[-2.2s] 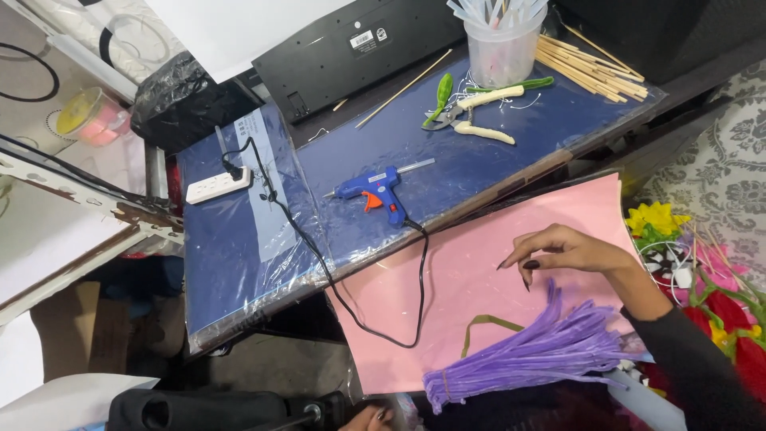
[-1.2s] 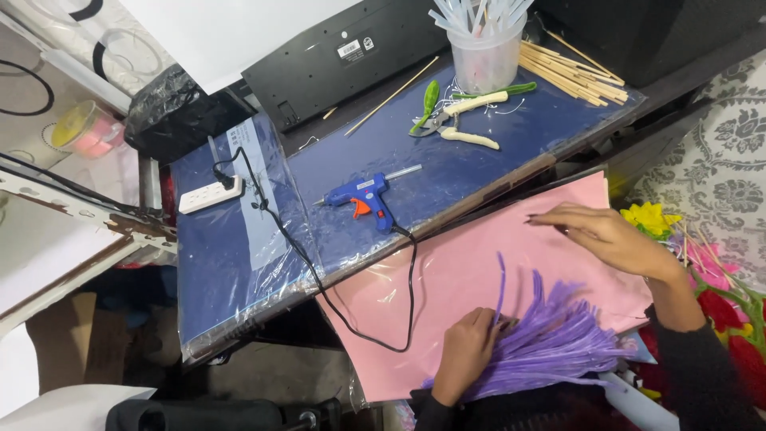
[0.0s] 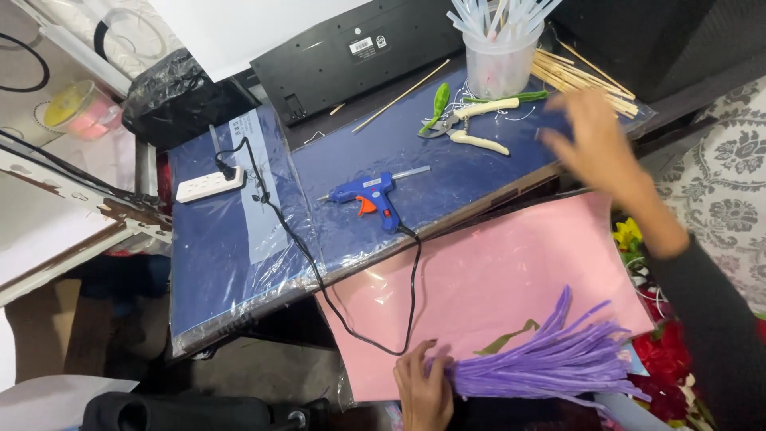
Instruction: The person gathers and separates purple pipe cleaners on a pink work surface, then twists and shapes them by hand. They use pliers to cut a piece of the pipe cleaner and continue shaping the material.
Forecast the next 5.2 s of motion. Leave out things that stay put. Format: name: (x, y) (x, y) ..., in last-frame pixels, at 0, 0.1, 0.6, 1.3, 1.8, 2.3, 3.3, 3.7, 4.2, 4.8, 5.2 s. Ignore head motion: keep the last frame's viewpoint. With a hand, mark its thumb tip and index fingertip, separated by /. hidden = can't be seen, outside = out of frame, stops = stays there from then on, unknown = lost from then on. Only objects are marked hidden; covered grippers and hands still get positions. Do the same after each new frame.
bundle of purple pipe cleaners: (539, 363) (539, 361) (534, 356) (537, 353) (515, 313) (522, 296) (526, 281) (542, 294) (542, 316) (538, 350) (516, 345)
left hand: (448, 370)/(452, 354) (436, 376)/(446, 368) (460, 385)/(444, 380) (454, 376)/(441, 381) (453, 292)/(438, 275) (476, 259)/(460, 253) (405, 297)/(419, 298) (466, 284)/(459, 284) (423, 276)/(415, 283) (446, 301)/(462, 288) (360, 294)/(362, 285)
right hand: (543, 137)/(554, 110) (515, 232)/(516, 202) (493, 388)/(464, 348) (484, 382)/(465, 346) (483, 314)/(476, 273) (490, 295)/(494, 259) (510, 289)/(500, 266) (523, 266)/(518, 245) (523, 271)/(513, 256) (506, 337)/(481, 333) (522, 347)/(491, 318)

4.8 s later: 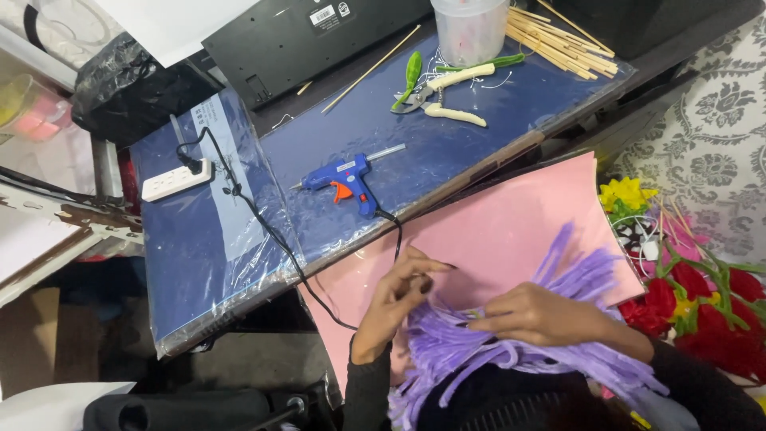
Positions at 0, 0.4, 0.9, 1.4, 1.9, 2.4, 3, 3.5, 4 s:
bundle of purple pipe cleaners: (521, 341) (498, 337) (487, 359) (482, 347) (482, 347) (482, 347) (482, 347) (482, 347) (494, 332)
purple pipe cleaner: hidden hidden hidden hidden hidden (440, 294) (491, 258) (592, 248) (669, 238)
tan rubber band: hidden hidden hidden (371, 268) (429, 268) (434, 266) (363, 206) (310, 161) (311, 165)
left hand: (427, 292)/(443, 277) (340, 291)/(341, 281) (416, 255)/(428, 239) (366, 269)/(362, 261) (429, 268)/(432, 268) (433, 264)/(436, 265) (384, 236)/(383, 235) (299, 169)/(286, 178) (511, 369)/(510, 355)
right hand: (491, 321)/(466, 320) (507, 331)/(476, 303) (438, 339)/(421, 322) (439, 308)/(423, 276) (433, 290)/(426, 280) (445, 307)/(439, 308) (547, 218)/(538, 227) (667, 206)/(651, 226) outside

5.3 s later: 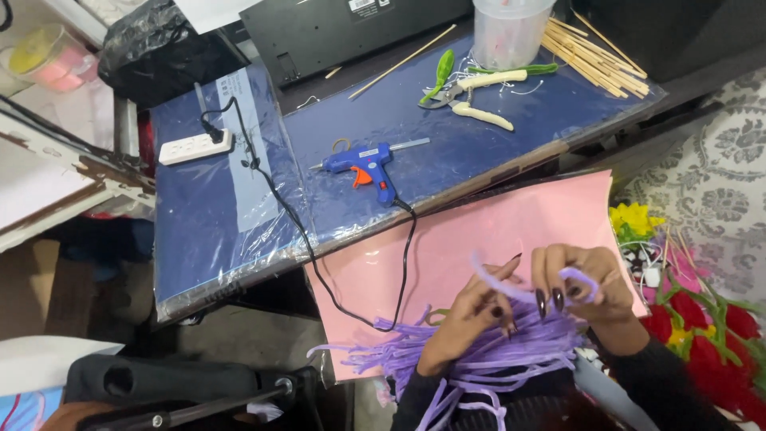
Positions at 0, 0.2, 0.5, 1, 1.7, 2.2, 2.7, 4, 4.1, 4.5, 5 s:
purple pipe cleaner: (527, 296) (490, 316) (503, 281) (443, 300) (458, 282) (463, 297) (498, 277) (518, 252) (517, 247) (521, 250) (520, 243)
left hand: (508, 311)/(522, 271) (447, 286)/(481, 260) (398, 281)/(415, 289) (380, 302)/(403, 307) (365, 311)/(390, 315) (349, 329)/(377, 337) (420, 368)/(463, 352) (433, 319)/(478, 319) (430, 314)/(478, 317) (424, 299)/(469, 303) (423, 285)/(460, 291)
right hand: (600, 293)/(580, 300) (583, 309)/(566, 309) (623, 267)/(622, 262) (620, 237)/(611, 221) (529, 256)/(515, 231) (539, 260)/(526, 260) (573, 192)/(558, 192) (619, 177)/(610, 182) (613, 185)/(607, 179) (620, 183)/(612, 184) (627, 176)/(619, 172)

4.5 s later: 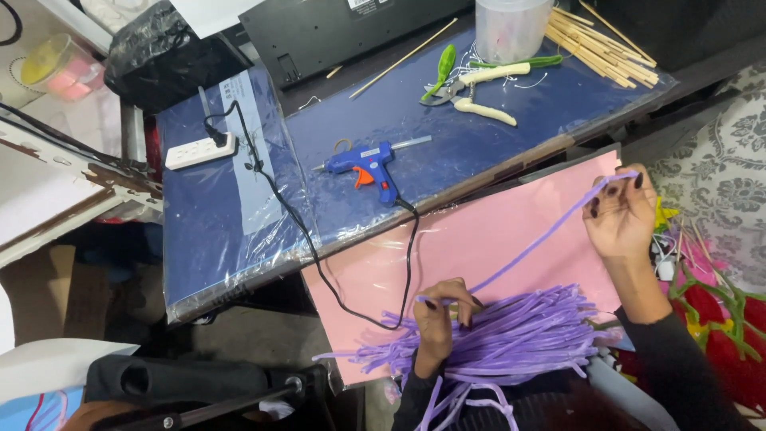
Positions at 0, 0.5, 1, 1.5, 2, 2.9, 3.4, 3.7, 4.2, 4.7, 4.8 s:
purple pipe cleaner: (529, 249) (528, 242) (522, 235) (685, 297) (675, 289) (661, 289) (526, 243) (555, 283) (527, 245) (523, 237) (522, 225)
blue hot glue gun: (367, 162) (367, 162) (367, 162) (369, 167) (368, 168) (312, 135) (315, 122) stops
left hand: (431, 301)/(476, 305) (429, 288)/(468, 292) (431, 287)/(469, 289) (407, 202)/(384, 188) (409, 207)/(383, 196) (331, 153)/(306, 148) (342, 168)/(327, 155) (491, 284)/(485, 227) (439, 315)/(457, 318) (490, 206)/(511, 193) (500, 206)/(521, 189)
right hand: (632, 179)/(623, 180) (639, 170)/(630, 166) (625, 165)/(618, 168) (686, 162)/(685, 178) (671, 155)/(674, 174) (659, 166)/(657, 177) (620, 174)/(611, 183) (648, 187)/(644, 196) (651, 162)/(643, 170) (550, 206)/(556, 190) (542, 216)/(547, 195)

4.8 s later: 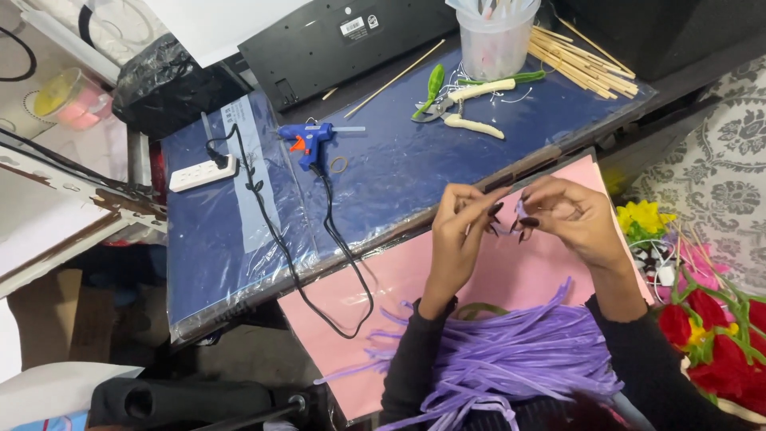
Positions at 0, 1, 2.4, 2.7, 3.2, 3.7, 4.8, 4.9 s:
purple pipe cleaner: (507, 225) (468, 221) (457, 215) (456, 215) (456, 222) (467, 200) (465, 214) (474, 217)
left hand: (485, 207)/(503, 190) (424, 199)/(424, 210) (397, 213)/(404, 212) (395, 213)/(405, 209) (406, 213)/(424, 213) (463, 208)/(450, 180) (451, 202)/(469, 206) (455, 201)/(475, 206)
right hand: (528, 216)/(532, 197) (508, 235)/(498, 232) (492, 217)/(486, 203) (492, 216)/(480, 206) (483, 229)/(477, 225) (501, 219)/(495, 218) (495, 242)/(483, 227) (506, 232)/(488, 207)

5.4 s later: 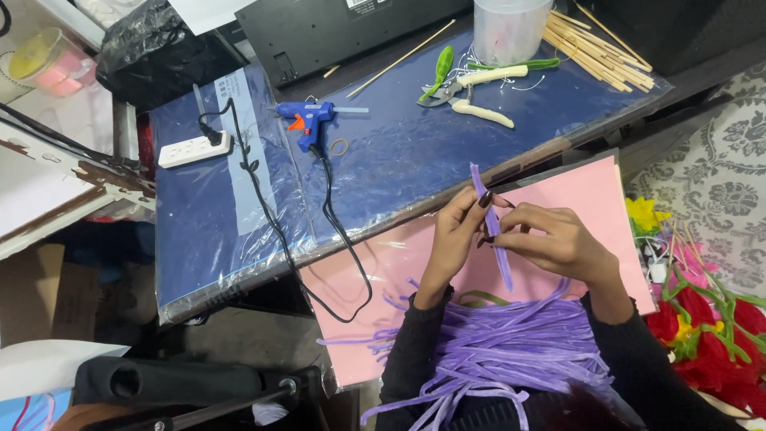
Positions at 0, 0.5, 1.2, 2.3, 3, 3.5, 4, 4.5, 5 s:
purple pipe cleaner: (491, 224) (488, 234) (491, 231) (486, 215) (487, 217) (483, 225) (445, 219) (489, 299) (450, 267)
purple pipe cleaner: hidden hidden hidden hidden hidden hidden hidden (451, 243) (477, 237)
left hand: (488, 199)/(505, 202) (480, 195)/(493, 189) (467, 190)/(485, 193) (486, 210)/(486, 205) (485, 211)/(487, 210) (481, 206)/(479, 204) (442, 194)/(446, 194) (502, 297)/(515, 292) (452, 239)/(460, 225)
right hand: (503, 240)/(496, 244) (489, 246)/(490, 250) (499, 254)/(492, 252) (481, 232)/(493, 243) (482, 247)/(482, 243) (486, 246)/(484, 261) (444, 309)/(445, 304) (510, 241)/(513, 228) (543, 249)/(540, 245)

